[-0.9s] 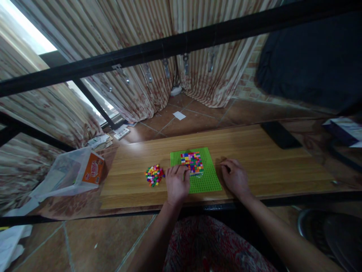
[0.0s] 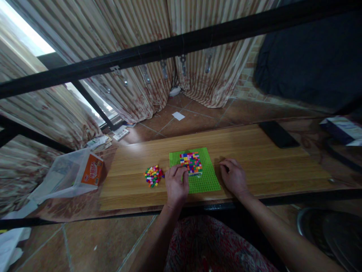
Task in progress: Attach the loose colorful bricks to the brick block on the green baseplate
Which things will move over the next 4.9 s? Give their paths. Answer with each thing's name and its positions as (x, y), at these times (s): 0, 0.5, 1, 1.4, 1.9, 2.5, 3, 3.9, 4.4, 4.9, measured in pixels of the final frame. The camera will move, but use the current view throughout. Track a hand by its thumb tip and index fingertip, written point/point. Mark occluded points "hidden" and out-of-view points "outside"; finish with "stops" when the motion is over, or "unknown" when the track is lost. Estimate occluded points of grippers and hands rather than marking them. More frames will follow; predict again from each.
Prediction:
left hand: (186, 172)/(188, 170) (188, 173)/(191, 170) (188, 173)/(192, 171) (188, 173)/(192, 171) (178, 181)/(180, 175) (164, 177)/(165, 176) (169, 179)/(171, 178) (172, 182)/(175, 181) stops

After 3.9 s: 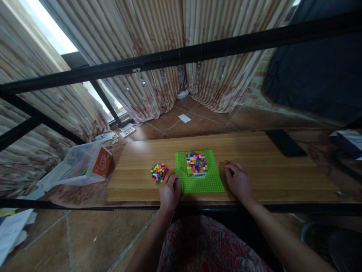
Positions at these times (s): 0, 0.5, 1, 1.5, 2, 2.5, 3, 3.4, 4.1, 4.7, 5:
left hand: (177, 180)/(179, 179) (178, 180)/(180, 179) (178, 180)/(181, 178) (188, 169)/(193, 168) (189, 170)/(190, 163) (189, 169)/(191, 163) (187, 166)/(186, 161) (189, 164)/(185, 159) (190, 164)/(190, 157) (185, 163)/(186, 160) (191, 164)/(188, 159)

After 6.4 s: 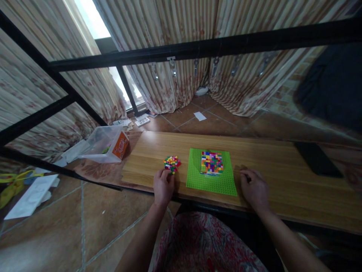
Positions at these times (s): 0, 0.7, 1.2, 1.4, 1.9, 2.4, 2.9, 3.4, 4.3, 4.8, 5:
small green brick: hidden hidden (170, 173) (170, 173) (170, 173) (170, 173) (170, 173) hidden hidden hidden (202, 163)
left hand: (172, 176)/(172, 172) (174, 169)/(175, 169) (199, 168)/(203, 166) (205, 166)/(207, 167) (204, 166)/(206, 167) (204, 165)/(205, 165) (204, 164)/(205, 164) (187, 168)/(188, 167) (178, 173)/(180, 173) (202, 165)/(206, 163) (202, 164)/(206, 162)

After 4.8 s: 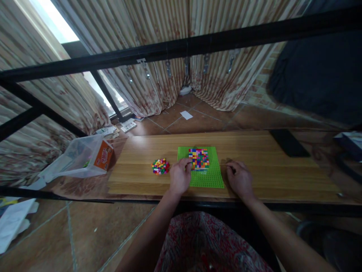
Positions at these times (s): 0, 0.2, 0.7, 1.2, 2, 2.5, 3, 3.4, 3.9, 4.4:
left hand: (189, 164)/(193, 162) (189, 163)/(193, 161) (188, 163)/(191, 161) (191, 159)/(189, 159) (187, 159)/(187, 162) (163, 176)/(163, 174) (163, 175)/(164, 172) (163, 172)/(164, 171) (186, 165)/(190, 164) (190, 165)/(190, 158)

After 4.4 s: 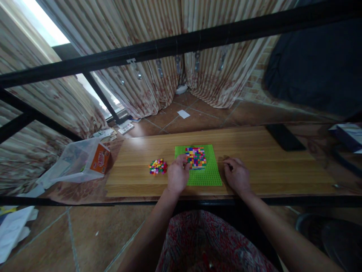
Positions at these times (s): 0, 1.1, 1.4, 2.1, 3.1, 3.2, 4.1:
left hand: (187, 164)/(187, 157) (188, 159)/(185, 156) (188, 160)/(186, 157) (164, 174)/(166, 171) (182, 161)/(185, 161) (184, 160)/(186, 161) (188, 159)/(184, 158)

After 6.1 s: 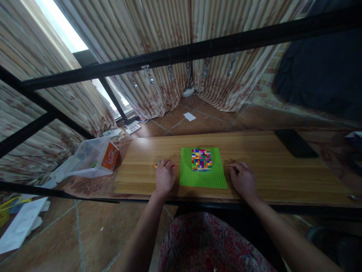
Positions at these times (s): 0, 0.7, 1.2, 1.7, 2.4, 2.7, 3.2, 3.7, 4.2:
left hand: (172, 167)/(176, 167) (189, 165)/(192, 164) (191, 166)/(192, 163) (191, 162)/(192, 163) (191, 161)/(193, 162) (181, 170)/(183, 171) (169, 175)/(168, 174) (173, 173)/(173, 174) (190, 167)/(193, 165)

